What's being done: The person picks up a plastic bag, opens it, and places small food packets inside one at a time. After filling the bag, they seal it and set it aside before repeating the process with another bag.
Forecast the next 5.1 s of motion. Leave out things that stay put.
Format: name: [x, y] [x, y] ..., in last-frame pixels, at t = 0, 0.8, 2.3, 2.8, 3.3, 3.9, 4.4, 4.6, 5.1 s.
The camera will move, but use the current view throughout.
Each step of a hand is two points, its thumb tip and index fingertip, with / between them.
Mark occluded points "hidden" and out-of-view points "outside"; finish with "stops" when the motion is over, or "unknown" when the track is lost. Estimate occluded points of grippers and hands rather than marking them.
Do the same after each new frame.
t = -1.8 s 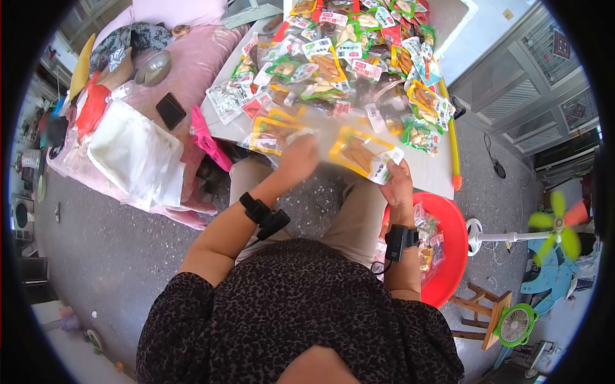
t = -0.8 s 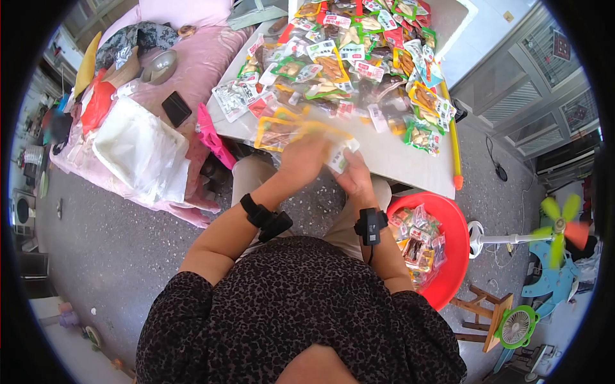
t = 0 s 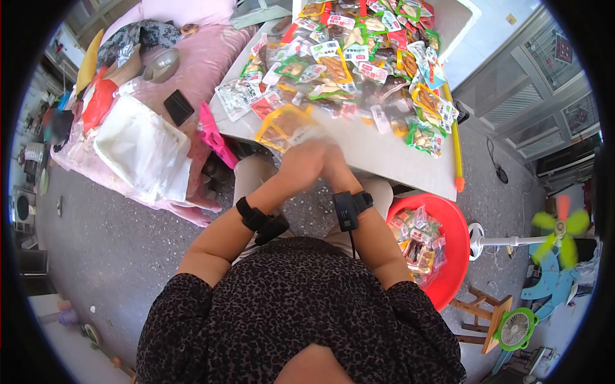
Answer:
clear plastic bag with yellow packets: [288, 131] [290, 129] [337, 141] [336, 141] [347, 149] [358, 221] [357, 221] [410, 221] [411, 283]
yellow snack packet: [292, 129] [289, 123] [342, 151] [348, 151] hidden hidden [357, 216] [408, 217] [402, 259]
left hand: [322, 156]/[323, 152] [295, 163]/[300, 148] [307, 139]/[316, 126] [311, 147]/[321, 135] [314, 161]/[320, 152] [334, 242]/[340, 236] [338, 240]/[344, 236] [321, 217]/[327, 211] [289, 202]/[292, 197]
right hand: [312, 143]/[307, 140] [322, 145]/[317, 142] [366, 140]/[366, 146] [375, 144]/[373, 148] [389, 156]/[365, 155] [364, 204]/[356, 206] [374, 219]/[371, 210] [429, 230]/[429, 220] [427, 288]/[429, 284]

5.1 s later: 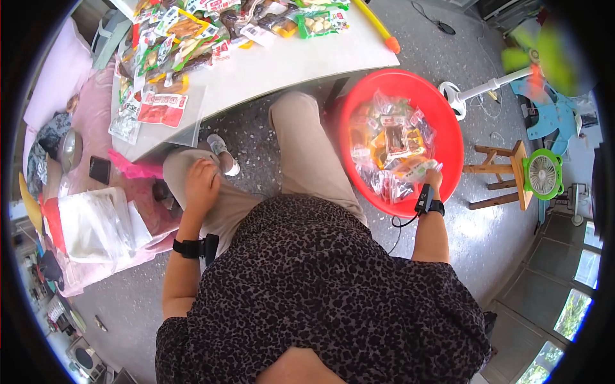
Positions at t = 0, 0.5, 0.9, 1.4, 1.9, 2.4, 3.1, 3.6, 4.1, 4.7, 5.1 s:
clear plastic bag with yellow packets: [408, 173] [396, 177] [400, 183] [381, 167] hidden hidden hidden hidden hidden hidden hidden
yellow snack packet: [379, 155] [394, 175] hidden hidden hidden hidden hidden hidden hidden hidden hidden
clear plastic zip bag: hidden hidden hidden hidden hidden hidden [112, 229] [112, 229] [107, 234] [165, 173] [182, 168]
left hand: [216, 176]/[215, 169] [218, 176]/[217, 169] [219, 176]/[217, 169] [214, 178]/[212, 173] [108, 211]/[101, 209] [101, 228]/[98, 228] [106, 227]/[105, 229] [104, 230]/[105, 231] [95, 231]/[97, 232] [200, 170]/[201, 172] [208, 161]/[209, 165]
right hand: [428, 171]/[428, 166] [410, 180]/[408, 180] [420, 180]/[419, 177] [391, 168]/[387, 169] [321, 99]/[319, 95] [280, 122]/[278, 114] [280, 122]/[278, 114] [280, 122]/[278, 114] [281, 121]/[278, 114] [200, 160]/[193, 158] [210, 146]/[210, 151]

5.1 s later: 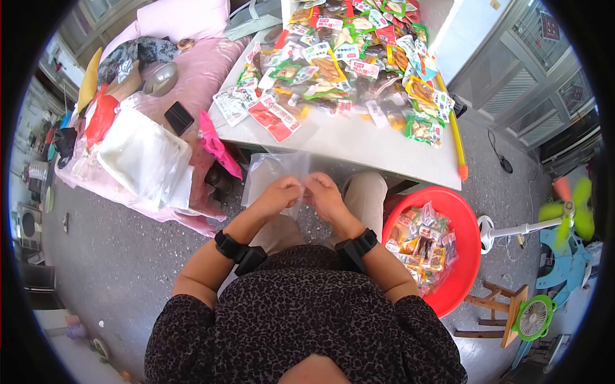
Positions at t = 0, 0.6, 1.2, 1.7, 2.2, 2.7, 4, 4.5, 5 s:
clear plastic zip bag: [276, 178] [274, 185] [270, 171] [282, 125] [293, 122] [295, 125] [302, 135] [300, 129] [303, 120]
green snack packet: [424, 130] [424, 130] [424, 130] [424, 130] [424, 130] [424, 130] [355, 148] [312, 137] [306, 119]
left hand: [302, 188]/[300, 190] [300, 196]/[299, 198] [286, 189]/[285, 184] [298, 153]/[299, 147] [314, 138]/[314, 133] [315, 140]/[314, 136] [329, 147]/[325, 147] [330, 145]/[327, 144] [326, 140]/[325, 138]
right hand: [308, 177]/[305, 181] [305, 188]/[303, 190] [298, 186]/[296, 188] [314, 152]/[312, 154] [379, 136]/[379, 132] [437, 136]/[445, 136] [372, 149]/[367, 142] [334, 144]/[330, 139] [323, 133]/[324, 135]

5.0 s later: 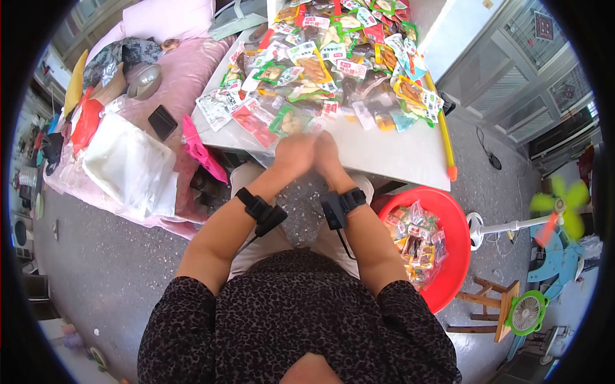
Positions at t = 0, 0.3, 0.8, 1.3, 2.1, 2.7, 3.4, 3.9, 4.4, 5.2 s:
clear plastic zip bag: [287, 125] [278, 122] [276, 121] [272, 122] [277, 125] [278, 130] [282, 138] [272, 137] [264, 137] [266, 136]
green snack packet: [291, 123] [283, 121] [279, 120] [275, 120] [278, 120] [280, 125] [283, 132] [266, 128] [256, 129] [256, 127]
green snack packet: [277, 75] [277, 75] [277, 75] [274, 74] [320, 123] [338, 136] [334, 152] [295, 143] [287, 141] [278, 139]
left hand: [311, 145]/[311, 143] [302, 142]/[300, 139] [301, 143]/[298, 142] [298, 146]/[297, 143] [302, 145]/[299, 145] [305, 144]/[302, 145] [315, 147]/[313, 144] [319, 151]/[317, 149] [312, 145]/[311, 142] [306, 147]/[306, 144]
right hand: [309, 137]/[309, 139] [310, 143]/[306, 143] [310, 92]/[308, 90] [283, 79]/[285, 79] [348, 142]/[346, 127] [357, 140]/[354, 134] [343, 152]/[340, 145] [316, 148]/[311, 148] [316, 142]/[310, 141] [313, 139]/[310, 138]

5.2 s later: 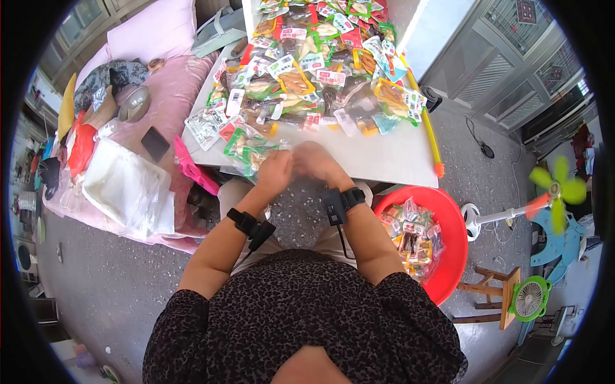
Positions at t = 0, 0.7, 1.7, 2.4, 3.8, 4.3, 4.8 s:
green snack packet: hidden hidden hidden hidden hidden [333, 101] [324, 142]
right hand: [296, 153]/[294, 152] [335, 119]/[342, 109] [318, 111]/[324, 97] [334, 116]/[339, 113] [321, 69]/[321, 69] [338, 113]/[337, 112] [327, 160]/[325, 158]

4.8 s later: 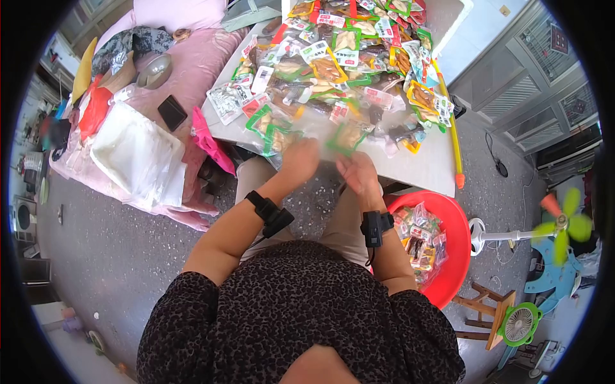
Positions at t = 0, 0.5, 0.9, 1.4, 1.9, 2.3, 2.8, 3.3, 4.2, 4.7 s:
clear plastic zip bag: [274, 132] [274, 134] [274, 133] [274, 132] [273, 134] [284, 140] [295, 150] [294, 151] [327, 124] [333, 113]
green snack packet: [351, 133] [346, 138] [345, 139] [342, 143] [344, 151] [350, 143] [307, 143] [299, 144] [327, 123] [332, 112]
left hand: [314, 149]/[313, 148] [313, 153]/[312, 152] [313, 152]/[311, 151] [317, 153]/[314, 151] [314, 144]/[312, 143] [312, 125]/[310, 125] [332, 151]/[329, 148] [331, 163]/[327, 162] [319, 104]/[320, 106] [323, 96]/[324, 97]
right hand: [353, 153]/[351, 150] [365, 151]/[368, 151] [355, 133]/[369, 121] [348, 139]/[365, 132] [361, 147]/[357, 140] [376, 145]/[371, 135] [330, 147]/[323, 139] [329, 147]/[323, 148] [337, 100]/[346, 100] [354, 83]/[353, 84]

